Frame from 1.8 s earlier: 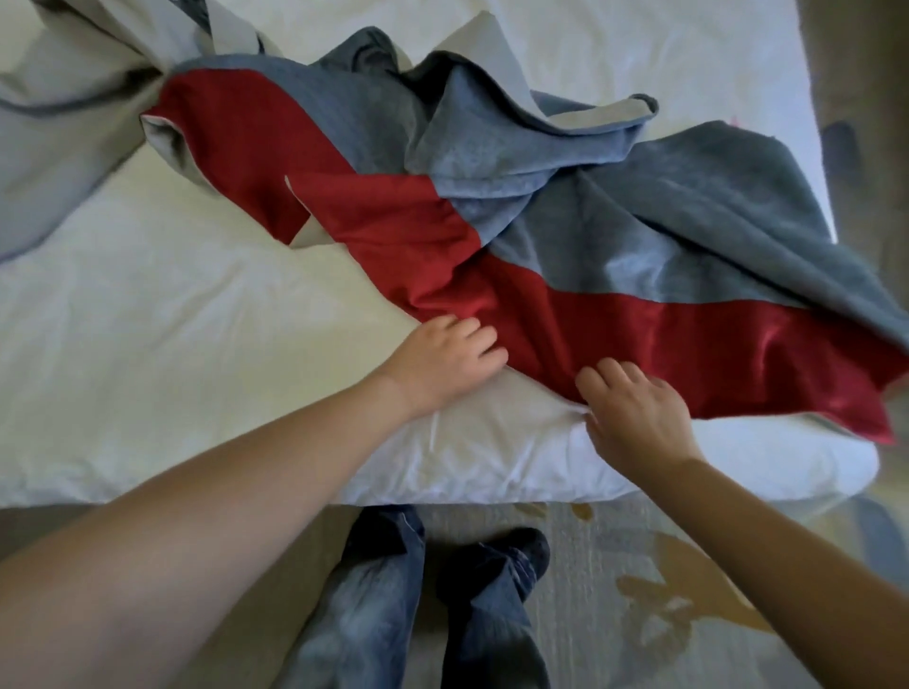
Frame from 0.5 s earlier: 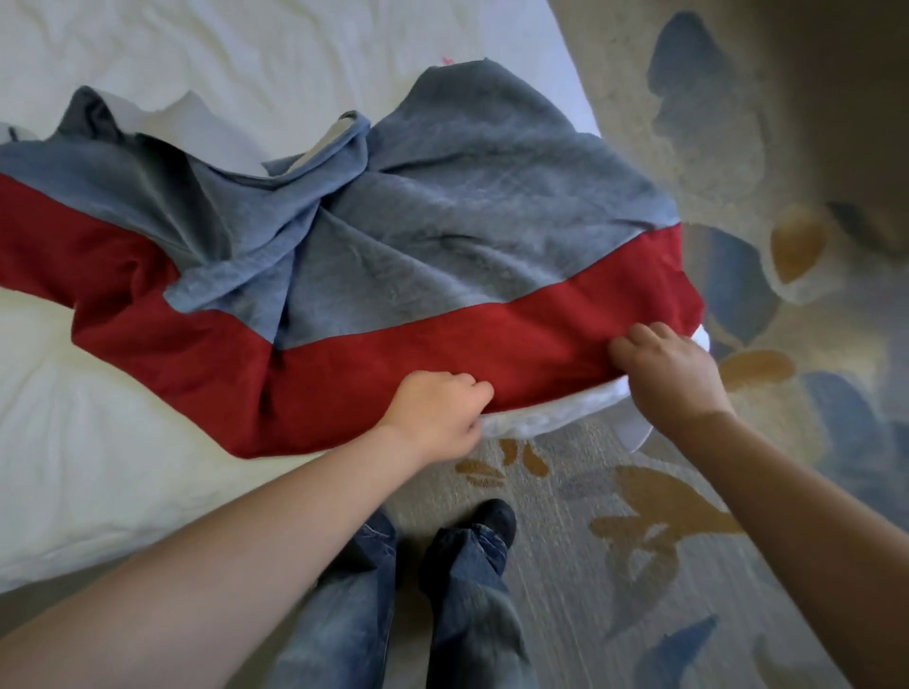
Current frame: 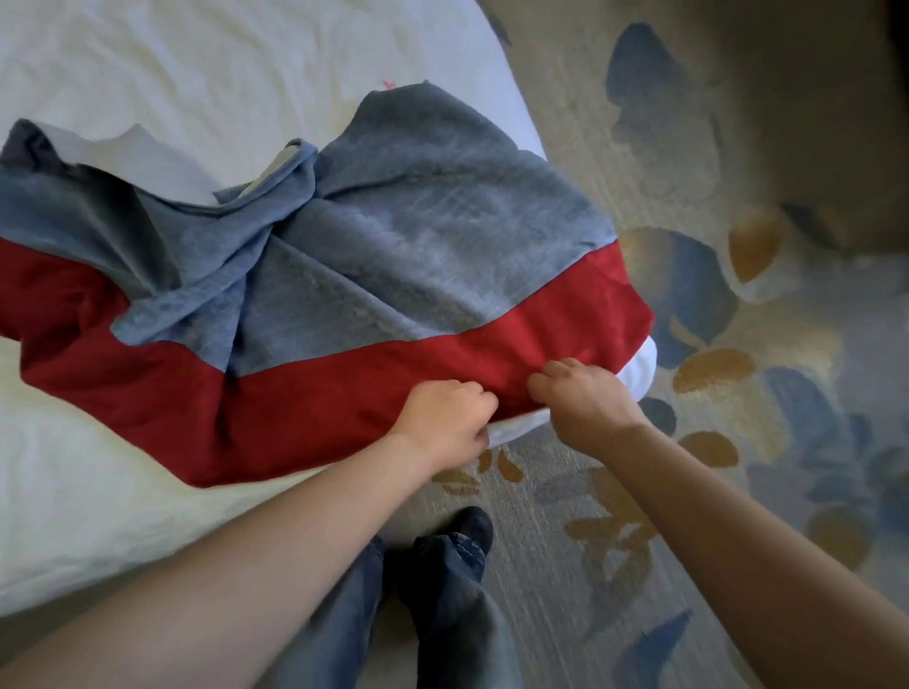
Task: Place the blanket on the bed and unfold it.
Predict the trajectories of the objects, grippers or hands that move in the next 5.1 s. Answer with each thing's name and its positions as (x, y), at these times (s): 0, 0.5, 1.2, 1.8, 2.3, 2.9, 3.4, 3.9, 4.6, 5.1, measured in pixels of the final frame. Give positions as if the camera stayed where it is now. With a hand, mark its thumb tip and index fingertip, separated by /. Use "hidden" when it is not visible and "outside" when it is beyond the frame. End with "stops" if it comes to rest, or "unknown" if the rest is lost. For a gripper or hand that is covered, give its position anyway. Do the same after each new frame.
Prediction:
blue-gray blanket with red stripe: (320, 298) (258, 264) (297, 259) (357, 236) (384, 209) (368, 236) (385, 211) (368, 220) (294, 204) (160, 226)
left hand: (486, 420)/(478, 415) (431, 230)/(434, 222) (364, 120)/(370, 103) (368, 108)/(370, 110) (410, 84)/(411, 87) (362, 63)/(381, 62) (424, 48)/(418, 48) (385, 99)/(390, 109) (236, 129)/(256, 117) (133, 184)/(137, 150)
right hand: (557, 400)/(535, 394) (515, 265)/(505, 263) (458, 100)/(440, 89) (456, 107)/(463, 95) (573, 32)/(569, 22) (459, 53)/(467, 64) (494, 35)/(479, 24) (450, 57)/(448, 63) (275, 69)/(293, 79) (234, 105)/(208, 102)

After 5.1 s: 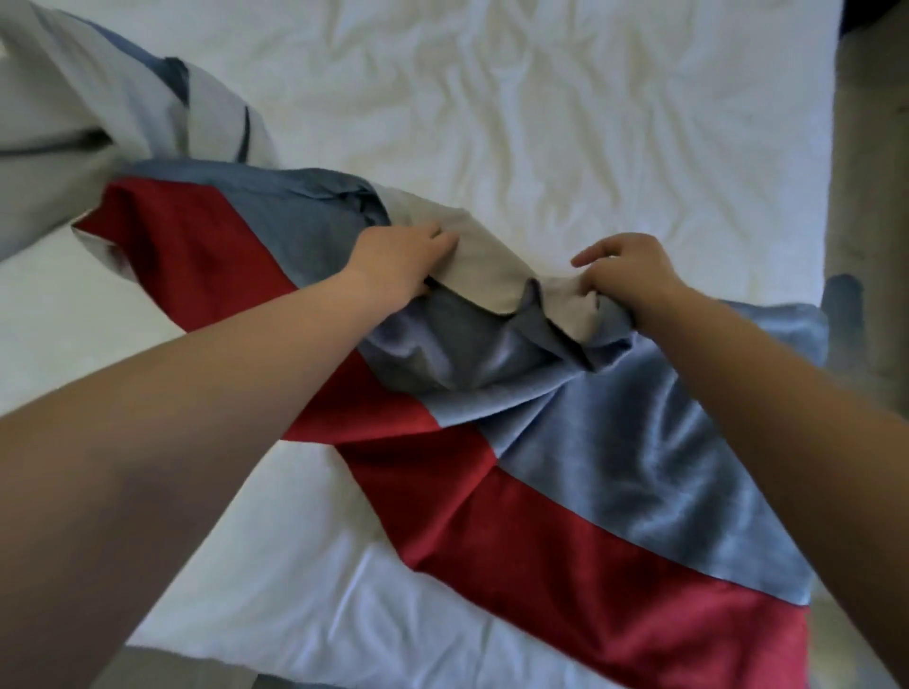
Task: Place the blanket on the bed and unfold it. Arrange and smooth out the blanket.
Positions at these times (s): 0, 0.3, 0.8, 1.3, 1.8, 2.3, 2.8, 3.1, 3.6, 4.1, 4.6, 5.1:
blue-gray blanket with red stripe: (440, 355) (369, 316) (344, 267) (343, 275) (330, 317) (231, 314) (221, 335) (219, 361) (166, 353) outside outside (3, 108)
left hand: (423, 270)/(445, 236) (322, 202)/(338, 212) (172, 133)/(186, 122) (314, 416)/(329, 370) (239, 415)/(247, 423) (162, 491)/(166, 494) (120, 482)/(120, 486) (128, 529)/(150, 525) (3, 504)/(8, 479) outside outside outside
right hand: (586, 281)/(568, 266) (549, 220)/(545, 217) (444, 252)/(495, 188) (422, 428)/(425, 390) (348, 499)/(350, 473) (322, 539)/(318, 522) (254, 517)/(245, 503) (256, 566)/(250, 546) (134, 572)/(136, 539) outside outside outside

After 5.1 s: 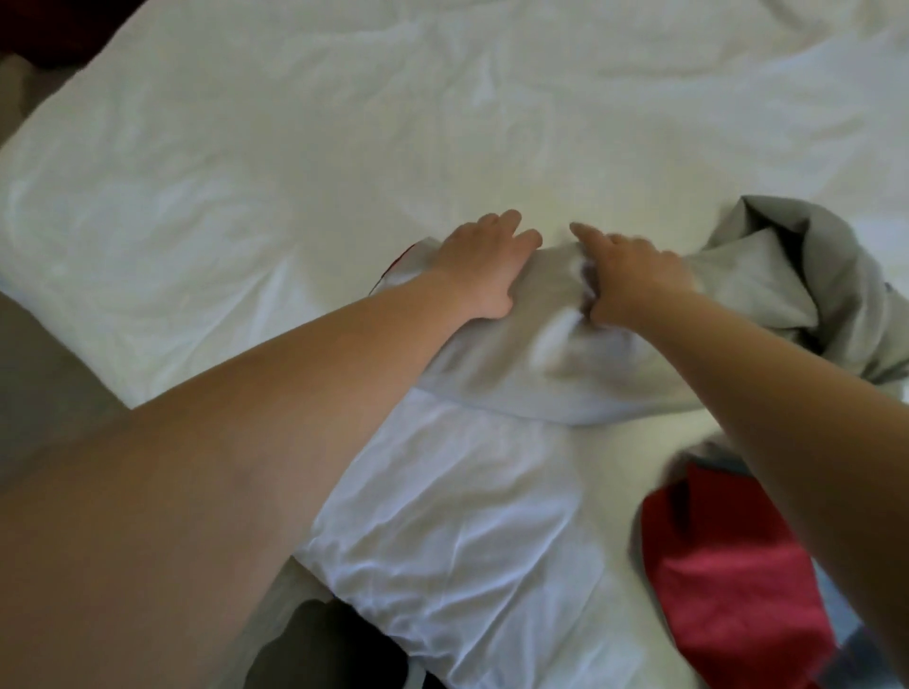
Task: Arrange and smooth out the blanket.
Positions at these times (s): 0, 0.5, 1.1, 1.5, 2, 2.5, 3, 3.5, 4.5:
blue-gray blanket with red stripe: (753, 298) (706, 271) (503, 200) (543, 242) (623, 285) (631, 308) (596, 351) (572, 292) (733, 300)
left hand: (502, 288)/(527, 242) (483, 193)/(503, 185) (291, 75)/(308, 69) (479, 150)/(503, 128) (449, 290)/(460, 287) (525, 331)/(494, 307) (632, 224)/(634, 233) (517, 73)/(523, 81) (619, 76)/(618, 81)
right hand: (593, 301)/(579, 226) (560, 245)/(583, 227) (353, 127)/(350, 118) (546, 242)/(595, 212) (529, 335)/(525, 320) (518, 361)/(537, 349) (692, 331)/(701, 307) (669, 255)/(676, 245) outside

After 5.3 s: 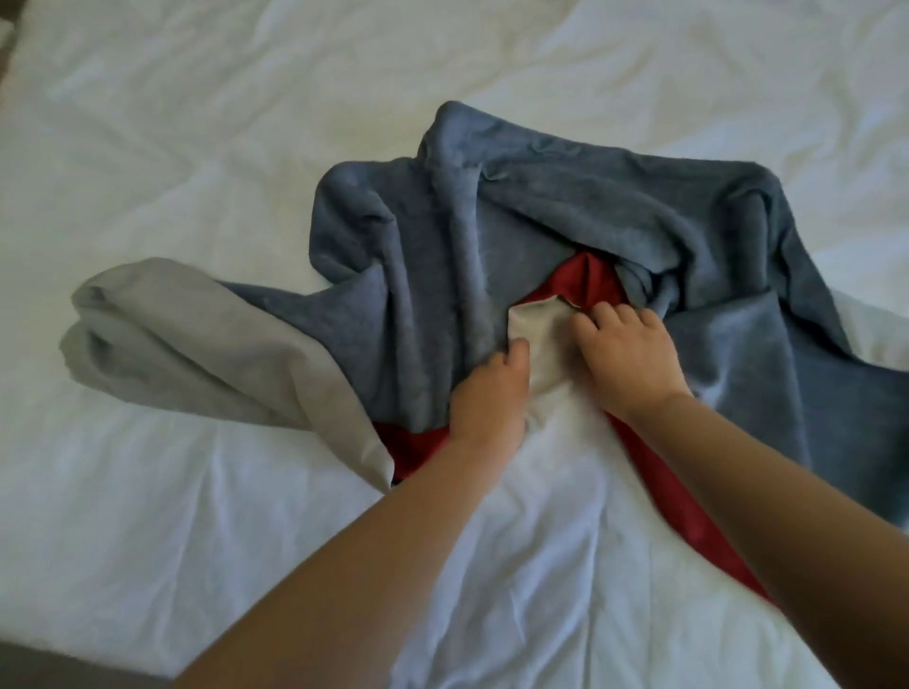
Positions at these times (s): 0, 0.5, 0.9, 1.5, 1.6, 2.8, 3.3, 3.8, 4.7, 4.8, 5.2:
blue-gray blanket with red stripe: (533, 263) (506, 345) (546, 370) (550, 343) (549, 356) (454, 415) (498, 454) (443, 472) (231, 439) (224, 452) (216, 513)
left hand: (504, 388)/(517, 348) (301, 368)/(300, 377) (326, 401)/(343, 386) (383, 370)/(388, 361) (388, 401)/(387, 389) (341, 551)/(326, 542) (334, 591)/(330, 580) (243, 531)/(259, 472) outside outside outside
right hand: (594, 351)/(590, 336) (568, 485)/(539, 454) (539, 504)/(528, 471) (586, 452)/(572, 424) (586, 463)/(574, 436) (506, 527)/(498, 522) (488, 625)/(495, 605) (389, 556)/(400, 523) (121, 516)/(126, 493) (117, 571)/(112, 544) (103, 660)/(106, 624)

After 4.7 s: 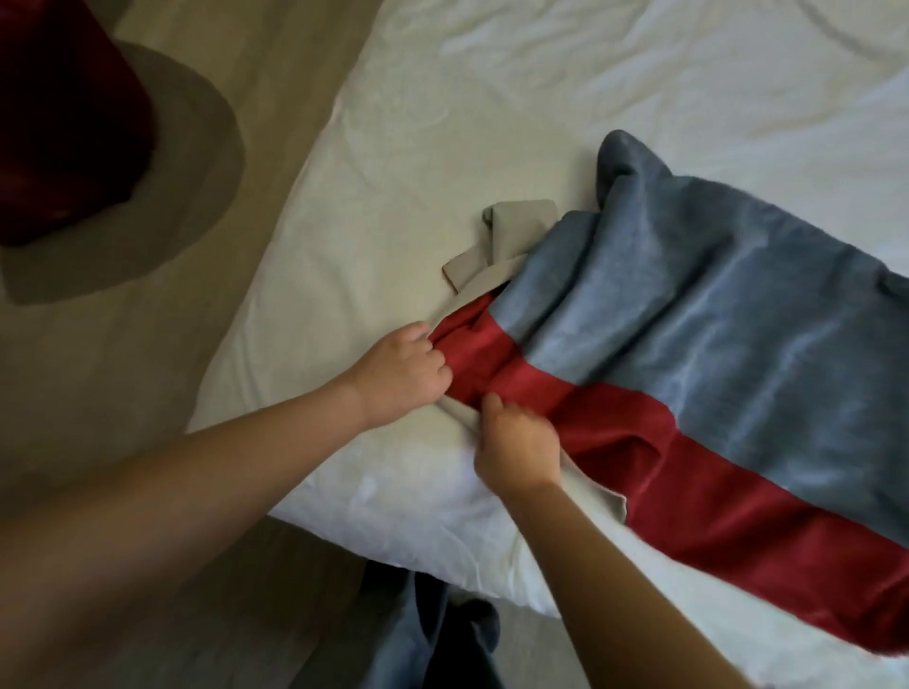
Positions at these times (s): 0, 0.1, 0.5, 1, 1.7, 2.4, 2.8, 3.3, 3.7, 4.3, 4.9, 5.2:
blue-gray blanket with red stripe: (696, 376) (691, 386) (706, 432) (702, 432) (605, 405) (519, 304) (507, 298) (557, 317) (525, 314) (512, 343) (501, 330) (419, 288)
left hand: (402, 366)/(411, 384) (385, 398)/(393, 415) (363, 546)/(383, 551) (464, 376)/(470, 355) (511, 287)/(543, 237) (365, 176)/(361, 156) (295, 224)/(283, 190) (304, 368)/(301, 346) (321, 258)/(312, 280) (282, 268)/(300, 263) (295, 338)/(286, 317) (237, 277)/(221, 261)
right hand: (492, 437)/(489, 418) (485, 489)/(481, 463) (486, 569)/(475, 537) (520, 360)/(506, 343) (557, 298)/(549, 252) (435, 159)/(422, 148) (447, 174)/(441, 157) (589, 241)/(539, 174) (510, 231)/(470, 186) (386, 249)/(383, 239) (417, 256)/(400, 246) (319, 129)/(309, 127)

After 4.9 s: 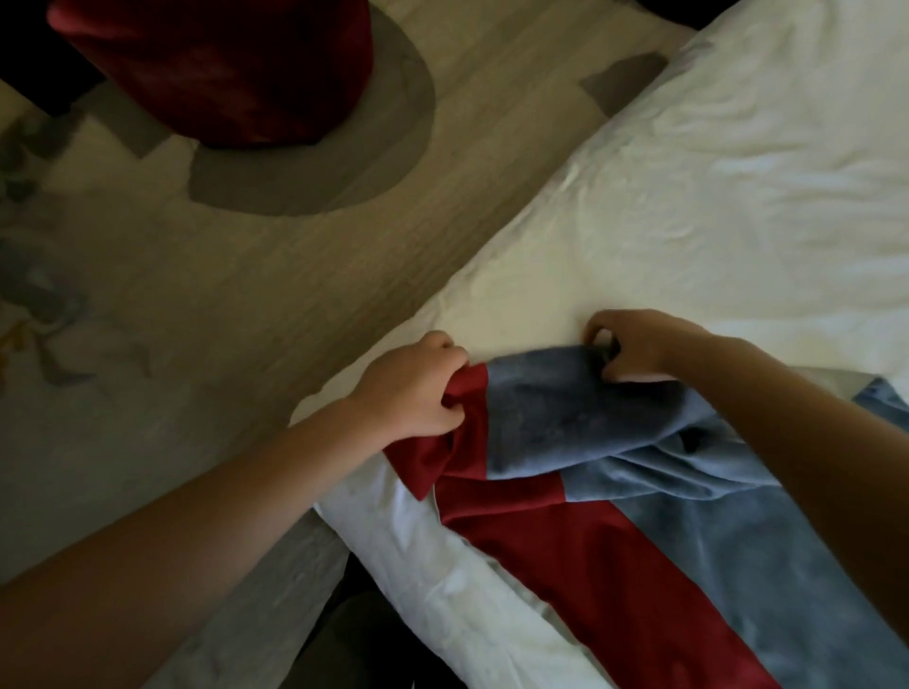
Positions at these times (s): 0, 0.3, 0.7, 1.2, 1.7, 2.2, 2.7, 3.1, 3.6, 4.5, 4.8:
blue-gray blanket with red stripe: (675, 511) (625, 447) (575, 383) (640, 449) (729, 521) (763, 529) (829, 526) (843, 542) (893, 574) (773, 539) (760, 558)
left hand: (456, 407)/(454, 379) (433, 329)/(431, 314) (351, 317)/(356, 283) (553, 302)/(567, 271) (744, 334)/(798, 343) (773, 326)/(771, 330) (807, 302)/(815, 299) outside outside (570, 545)/(597, 526) (561, 592)/(578, 584)
right hand: (606, 378)/(587, 353) (574, 220)/(563, 210) (480, 230)/(464, 210) (621, 284)/(627, 252) (809, 458)/(786, 412) (860, 398)/(853, 386) outside outside outside (604, 592)/(635, 562) (634, 636)/(636, 615)

